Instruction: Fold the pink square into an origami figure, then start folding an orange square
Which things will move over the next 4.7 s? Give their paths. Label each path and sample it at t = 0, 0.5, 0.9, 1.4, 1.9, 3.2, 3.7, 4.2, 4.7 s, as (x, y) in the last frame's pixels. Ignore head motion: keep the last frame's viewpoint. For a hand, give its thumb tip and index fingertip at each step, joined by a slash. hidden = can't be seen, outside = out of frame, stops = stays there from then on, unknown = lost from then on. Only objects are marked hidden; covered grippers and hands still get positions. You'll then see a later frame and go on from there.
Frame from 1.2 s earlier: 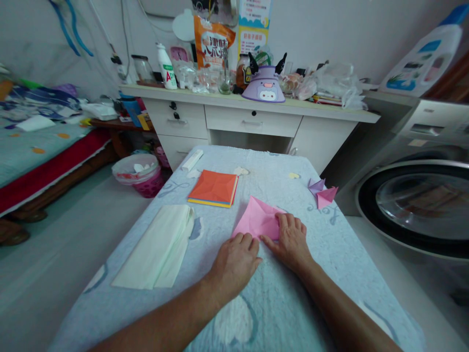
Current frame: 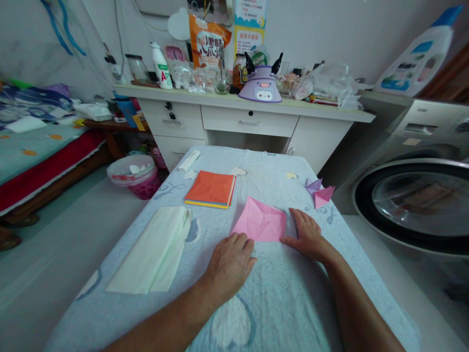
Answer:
pink origami paper square: (260, 221) (262, 225) (261, 225) (261, 217) (260, 211) (260, 223) stops
left hand: (253, 259)/(254, 249) (248, 245)/(255, 228) (248, 247)/(259, 230) (246, 248)/(259, 247) (243, 243)/(250, 245) (237, 247)/(242, 248) (237, 245)/(241, 247) (237, 241)/(239, 245) (236, 243)/(238, 245)
right hand: (283, 236)/(289, 210) (281, 222)/(280, 212) (284, 217)/(282, 221) (286, 215)/(285, 217) unknown

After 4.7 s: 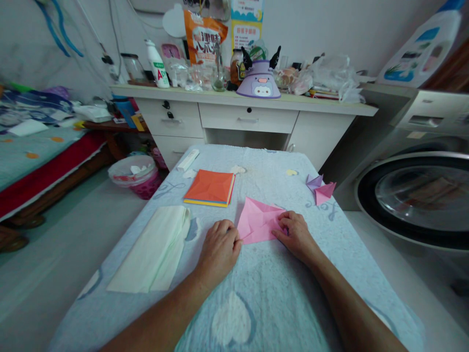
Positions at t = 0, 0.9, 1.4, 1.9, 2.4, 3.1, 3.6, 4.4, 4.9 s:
left hand: (237, 241)/(238, 243) (261, 266)/(268, 254) (270, 281)/(271, 255) (271, 282)/(272, 256) (271, 285)/(272, 256) (275, 279)/(274, 252) stops

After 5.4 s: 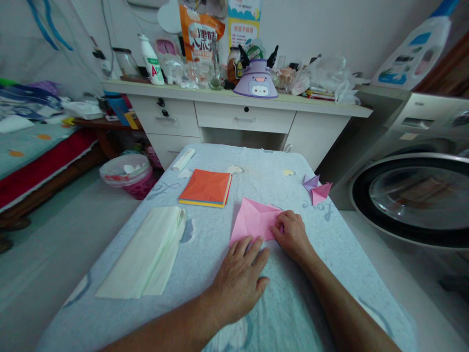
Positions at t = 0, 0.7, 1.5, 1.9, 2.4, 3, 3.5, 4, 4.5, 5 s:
left hand: (270, 280)/(271, 253) (264, 278)/(263, 253) (259, 272)/(256, 253) (257, 271)/(255, 254) (248, 255)/(253, 253) (238, 233)/(247, 228) (237, 247)/(245, 225) (238, 250)/(254, 247) (257, 271)/(259, 263) (253, 258)/(256, 260)
right hand: (273, 226)/(277, 229) (263, 232)/(269, 228) (266, 233)/(279, 220) (277, 233)/(287, 215) (290, 228)/(290, 213) (276, 227)/(271, 225) (286, 226)/(282, 226) (284, 234)/(278, 233) (282, 242)/(274, 239) (281, 244)/(273, 237)

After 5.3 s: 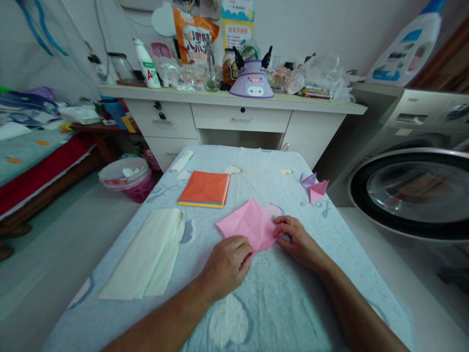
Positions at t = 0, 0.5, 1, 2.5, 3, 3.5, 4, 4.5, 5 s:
left hand: (251, 255)/(254, 257) (245, 249)/(248, 251) (251, 254)/(263, 249) (242, 245)/(246, 248) (239, 245)/(244, 244) (238, 244)/(243, 242) (236, 248)/(242, 238) (234, 252)/(242, 238) (243, 249)/(249, 245)

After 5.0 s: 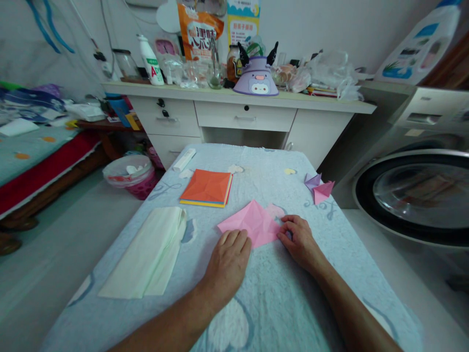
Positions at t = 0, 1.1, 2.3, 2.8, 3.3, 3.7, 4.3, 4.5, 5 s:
pink origami paper square: (251, 225) (252, 224) (251, 226) (251, 226) (248, 226) (247, 224) (250, 214) (248, 222) (248, 223)
left hand: (244, 249)/(250, 245) (260, 267)/(263, 245) (234, 263)/(240, 265) (236, 250)/(236, 258) (228, 229)/(237, 222) (225, 229)/(236, 220) (218, 237)/(235, 219) (223, 240)/(236, 231) (244, 247)/(247, 250)
right hand: (280, 233)/(280, 236) (267, 236)/(278, 213) (284, 230)/(292, 212) (294, 228)/(298, 213) (266, 244)/(255, 227) (269, 234)/(261, 236) (277, 238)/(267, 232) (274, 244)/(266, 236) (275, 243)/(268, 242)

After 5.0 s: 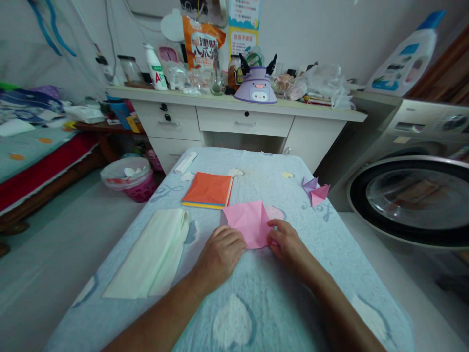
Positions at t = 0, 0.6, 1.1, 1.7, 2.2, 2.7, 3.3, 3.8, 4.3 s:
left hand: (245, 248)/(248, 251) (244, 257)/(248, 255) (246, 258)/(253, 258) (242, 247)/(241, 251) (240, 243)/(234, 247) (234, 243)/(231, 249) stops
right hand: (274, 245)/(268, 243) (277, 249)/(272, 249) (275, 253)/(267, 250) (268, 251)/(266, 251) (268, 247)/(269, 251) stops

